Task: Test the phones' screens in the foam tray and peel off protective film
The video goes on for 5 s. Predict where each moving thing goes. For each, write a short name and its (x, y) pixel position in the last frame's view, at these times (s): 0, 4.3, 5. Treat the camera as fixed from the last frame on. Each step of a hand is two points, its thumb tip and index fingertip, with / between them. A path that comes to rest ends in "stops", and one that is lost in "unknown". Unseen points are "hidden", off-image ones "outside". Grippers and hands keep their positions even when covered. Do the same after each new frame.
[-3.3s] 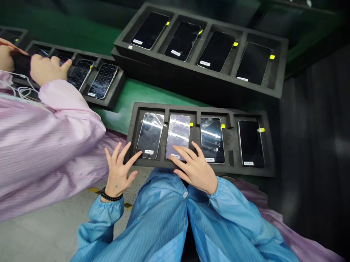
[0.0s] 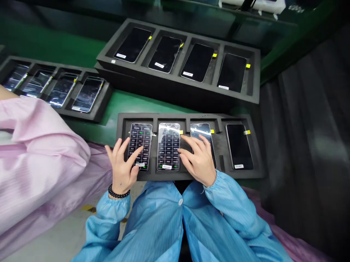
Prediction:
left hand: (138, 165)/(142, 146) (213, 110)/(215, 99) unknown

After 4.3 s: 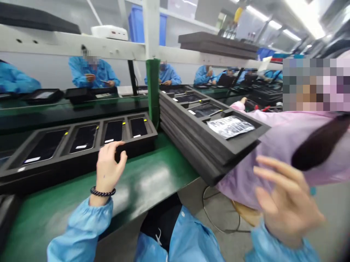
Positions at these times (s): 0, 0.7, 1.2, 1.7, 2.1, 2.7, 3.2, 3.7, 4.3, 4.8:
black foam tray of four phones: (205, 116) (257, 155) (186, 179) (113, 204) (119, 195) stops
clear protective film: (230, 127) outside (229, 196) (166, 177) (161, 173) stops
left hand: (126, 152)/(126, 145) (190, 133)/(196, 136) unknown

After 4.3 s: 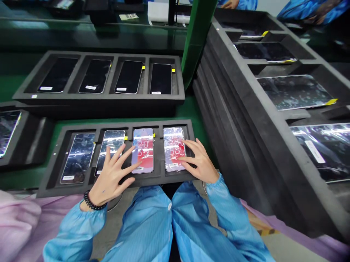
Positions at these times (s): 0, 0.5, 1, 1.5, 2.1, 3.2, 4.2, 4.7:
clear protective film: (175, 148) (175, 148) (175, 148) (175, 148) (175, 148) (101, 150) (97, 147) (96, 153)
left hand: (132, 173)/(143, 160) (130, 164)/(139, 148) (129, 155)/(138, 142) (127, 167)/(139, 167) (140, 146)/(142, 133) (101, 143)/(110, 148) (136, 140)/(136, 131) (149, 140)/(149, 128)
right hand: (181, 160)/(177, 159) (183, 152)/(178, 148) (183, 143)/(178, 133) (185, 151)/(179, 154) (181, 135)/(179, 129) (171, 136)/(167, 130) (179, 139)/(177, 132) (180, 140)/(178, 133)

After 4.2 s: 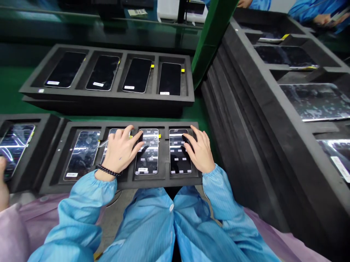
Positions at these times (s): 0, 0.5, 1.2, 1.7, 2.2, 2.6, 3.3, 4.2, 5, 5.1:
clear protective film: (102, 145) (100, 151) (98, 161) (95, 166) (91, 171) (100, 162) (99, 162) (107, 176) (101, 167) (102, 166)
left hand: (142, 141)/(141, 131) (155, 141)/(155, 129) (135, 157)/(138, 143) (149, 154)/(152, 140) (134, 167)/(137, 150) (142, 163)/(145, 149) (139, 166)/(139, 140) (115, 192)/(123, 172) (136, 186)/(141, 160) (139, 181)/(142, 158)
right hand: (186, 143)/(184, 135) (186, 143)/(184, 136) (179, 151)/(175, 143) (189, 157)/(185, 151) (175, 159)/(171, 152) (184, 162)/(179, 156) (185, 168)/(180, 160) (195, 179)/(188, 173) (150, 156)/(149, 145) (150, 156)/(149, 145)

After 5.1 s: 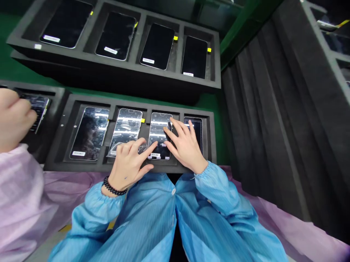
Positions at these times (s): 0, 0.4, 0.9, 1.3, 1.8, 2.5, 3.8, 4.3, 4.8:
clear protective film: (116, 148) (111, 151) (113, 149) (113, 149) (115, 154) (138, 121) (107, 116) stops
left hand: (155, 167)/(156, 144) (141, 174)/(148, 150) (137, 170)/(142, 148) (134, 156)/(142, 149) (117, 156)/(132, 152) (145, 122)/(147, 112) (164, 129)/(163, 117) (164, 132)/(158, 119) (162, 167)/(155, 146)
right hand: (165, 142)/(163, 131) (171, 160)/(166, 155) (156, 170)/(152, 159) (166, 169)/(161, 159) (197, 157)/(189, 148) (190, 127)/(186, 120) (198, 126)/(194, 122) (204, 129)/(200, 124) (205, 159)/(200, 153)

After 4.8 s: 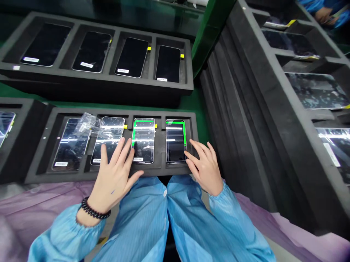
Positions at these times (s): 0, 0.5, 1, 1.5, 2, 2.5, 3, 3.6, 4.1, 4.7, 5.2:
left hand: (142, 170)/(137, 149) (137, 184)/(136, 164) (143, 183)/(149, 161) (142, 186)/(150, 158) (138, 185)/(148, 164) (128, 177)/(142, 158) (131, 171)/(142, 154) (128, 176)/(139, 162) (131, 173)/(136, 156) (133, 177)/(134, 162) (132, 178)/(134, 167)
right hand: (187, 158)/(183, 153) (189, 168)/(184, 164) (176, 169)/(172, 164) (178, 165)/(172, 158) (179, 168)/(175, 165) (193, 163)/(186, 158) (189, 161)/(184, 155) (193, 165)/(185, 159) (187, 162)/(179, 157) (187, 162)/(180, 157) (184, 161)/(177, 156)

